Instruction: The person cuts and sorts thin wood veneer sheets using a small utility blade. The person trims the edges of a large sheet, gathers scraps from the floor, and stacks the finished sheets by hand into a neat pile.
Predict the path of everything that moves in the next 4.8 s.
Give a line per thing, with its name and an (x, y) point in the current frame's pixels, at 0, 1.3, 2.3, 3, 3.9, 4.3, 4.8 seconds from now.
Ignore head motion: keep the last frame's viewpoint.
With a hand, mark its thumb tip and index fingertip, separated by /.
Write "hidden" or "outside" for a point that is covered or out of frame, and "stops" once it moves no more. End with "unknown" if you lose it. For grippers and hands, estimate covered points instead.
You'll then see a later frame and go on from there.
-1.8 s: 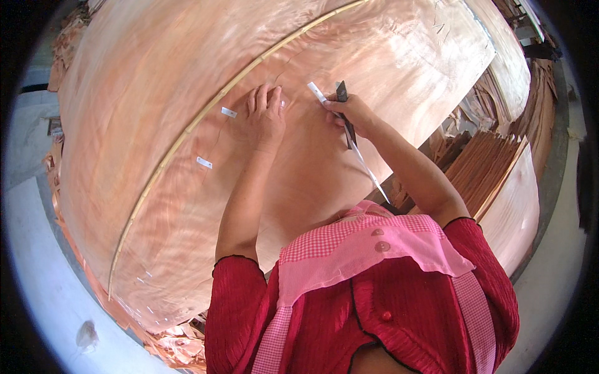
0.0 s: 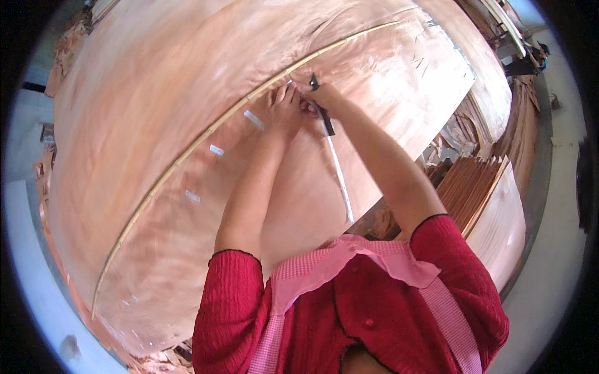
black utility knife: (321, 105) (436, 149) (484, 128) (473, 81) (425, 58) (404, 59) (412, 58)
white tape strip: (337, 164) (421, 171) (484, 113) (471, 72) (445, 75) (426, 76) (414, 61)
left hand: (299, 104)/(297, 89) (391, 144)/(390, 120) (413, 83)/(408, 65) (393, 61)/(390, 62) (387, 61)/(380, 54) (399, 65)/(397, 57) (399, 66)/(396, 53)
right hand: (301, 95)/(306, 101) (427, 141)/(424, 144) (479, 119)/(476, 120) (466, 77)/(465, 80) (427, 59)/(427, 64) (400, 62)/(403, 64) (408, 62)/(408, 63)

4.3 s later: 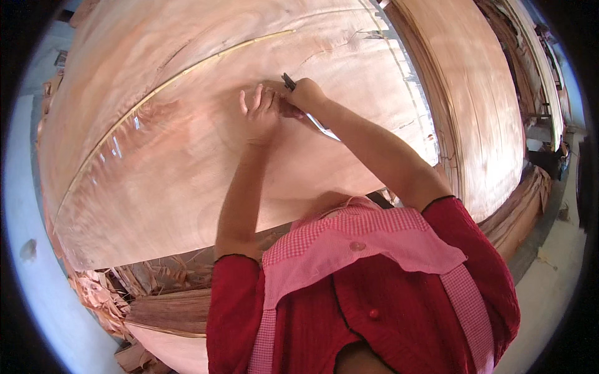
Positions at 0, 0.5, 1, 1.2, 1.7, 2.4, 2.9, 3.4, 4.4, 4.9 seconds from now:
black utility knife: (298, 93) (314, 93) (325, 113) (326, 122) (315, 57) (333, 69) (358, 81) (403, 111) (434, 103) (432, 114)
white tape strip: (318, 124) (302, 100) (305, 108) (333, 134) (340, 104) (346, 98) (327, 70) (319, 57) stops
white tape strip: hidden hidden hidden hidden hidden hidden hidden hidden (436, 128) (418, 114)
left hand: (274, 102)/(274, 92) (272, 104)/(272, 86) (286, 121)/(276, 100) (308, 134)/(297, 112) (304, 67)/(304, 49) (305, 69)/(302, 56) (321, 81)/(322, 71) (300, 136)/(294, 111) (392, 130)/(400, 115) (405, 127)/(413, 104)
right hand: (286, 97)/(295, 100) (298, 100)/(305, 100) (301, 108)/(307, 115) (304, 118)/(310, 125) (309, 60)/(312, 67) (321, 75)/(328, 82) (353, 84)/(357, 81) (391, 91)/(382, 95) (429, 112)/(430, 112) (427, 123)/(430, 127)

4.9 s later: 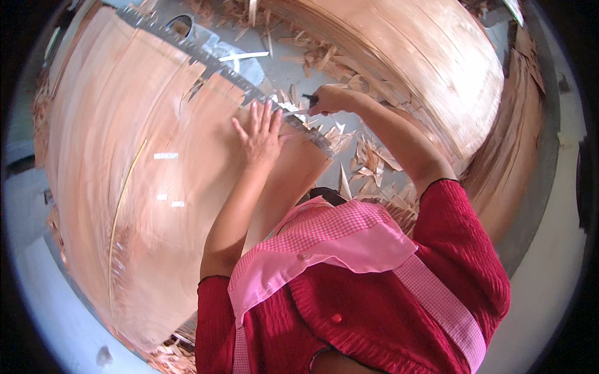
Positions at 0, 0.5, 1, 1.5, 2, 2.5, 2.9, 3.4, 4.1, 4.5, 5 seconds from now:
black utility knife: (314, 100) (312, 108) (311, 110) (314, 97) (383, 119) (210, 224) (170, 294) (145, 322) (132, 323) (130, 327) (134, 329)
left hand: (287, 137)/(279, 110) (301, 121)/(296, 115) (297, 127)/(293, 126) (290, 129)/(284, 112) (212, 194)/(198, 184) (236, 284)/(222, 280) (237, 328)/(230, 327) (235, 344)/(237, 342) (185, 356)/(183, 355) (189, 359)/(189, 358) (189, 359)/(190, 358)
right hand: (311, 115)/(321, 114) (306, 119)/(304, 113) (308, 119)/(309, 113) (307, 110)/(314, 109) (372, 96)/(369, 95) (212, 227)/(199, 222) (174, 301)/(171, 294) (146, 322)/(142, 322) (133, 324)/(131, 323) (129, 327)/(127, 326) (131, 320)/(127, 318)

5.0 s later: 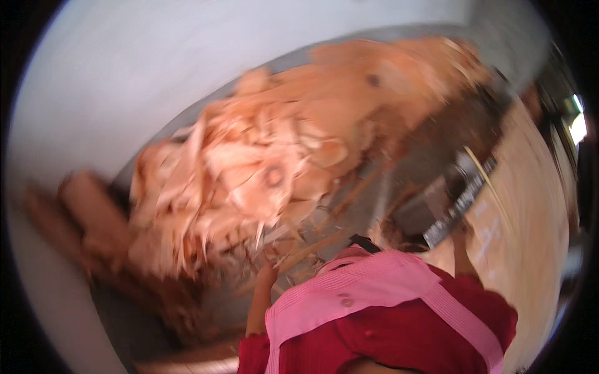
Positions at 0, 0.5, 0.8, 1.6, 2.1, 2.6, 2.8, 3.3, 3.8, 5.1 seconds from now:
black utility knife: (457, 232) (455, 248) (455, 242) hidden hidden (235, 230) (221, 226) (227, 234) hidden (128, 210)
left hand: (276, 266)/(276, 262) (281, 219)/(274, 225) (301, 207)/(290, 214) (200, 261)/(199, 266) (134, 260)/(129, 257) (105, 205)/(97, 211) (106, 204)/(95, 210) (106, 207)/(95, 210) (114, 195)/(105, 199) (86, 233)/(79, 232)
right hand: (458, 224)/(465, 218) (454, 240)/(462, 230) (456, 241)/(464, 231) (358, 193)/(357, 186) (270, 191)/(272, 187) (232, 227)/(231, 225) (219, 226)/(217, 223) (224, 233)/(225, 232) (197, 226)/(198, 224) (126, 215)/(124, 207)

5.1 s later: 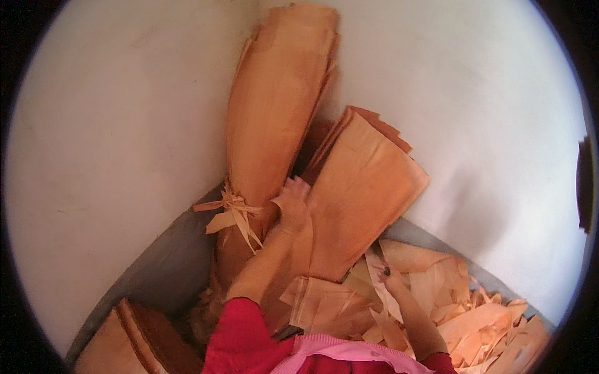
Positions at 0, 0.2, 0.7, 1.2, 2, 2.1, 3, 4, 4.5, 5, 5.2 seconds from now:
black utility knife: (386, 270) (376, 245) (383, 272) (391, 235) (387, 232) (387, 233) (375, 258) (370, 299) (412, 271) hidden hidden
wide veneer sheet: (356, 213) (356, 213) (356, 213) (356, 213) (347, 218) (347, 220) (360, 224) (357, 253) (323, 275) (446, 339) outside
narrow curved veneer strip: (303, 234) (303, 234) (303, 234) (303, 234) (325, 187) (331, 187) (290, 140) (319, 188) (319, 188) (319, 188) hidden
left hand: (312, 203)/(304, 186) (249, 135)/(237, 131) (250, 123)/(243, 123) (250, 128)/(249, 123) (290, 166)/(286, 163) (292, 164)/(285, 161) (280, 145)/(275, 144) (308, 259)/(309, 256) (307, 210)/(303, 188) (418, 337)/(421, 329) (421, 310)/(420, 319)
right hand: (378, 272)/(382, 257) (366, 241)/(372, 231) (377, 261)/(377, 259) (383, 236)/(385, 239) (375, 232)/(382, 238) (375, 233)/(382, 239) (365, 251)/(368, 250) (364, 288)/(367, 287) (412, 261)/(410, 259) unknown

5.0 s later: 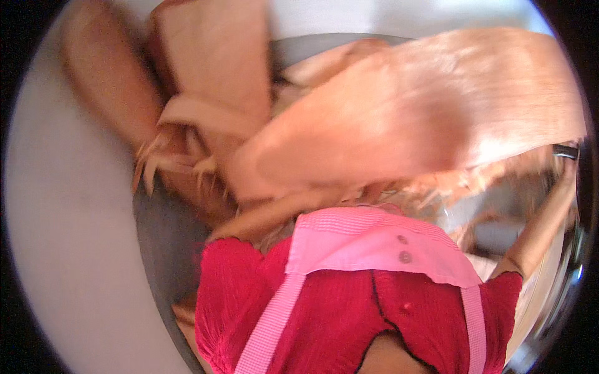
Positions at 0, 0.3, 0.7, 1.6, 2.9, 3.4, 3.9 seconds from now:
black utility knife: (564, 151) (516, 232) (479, 329) outside outside outside outside
wide veneer sheet: (402, 117) (497, 157) (511, 275) (491, 365) outside outside outside
left hand: (355, 133)/(358, 122) (346, 103)/(359, 113) (516, 93)/(511, 99) (545, 310)/(544, 307) (507, 364)/(506, 360) (477, 368)/(483, 364) outside
right hand: (579, 161)/(575, 157) (542, 230)/(541, 229) (488, 328)/(486, 327) outside outside outside outside

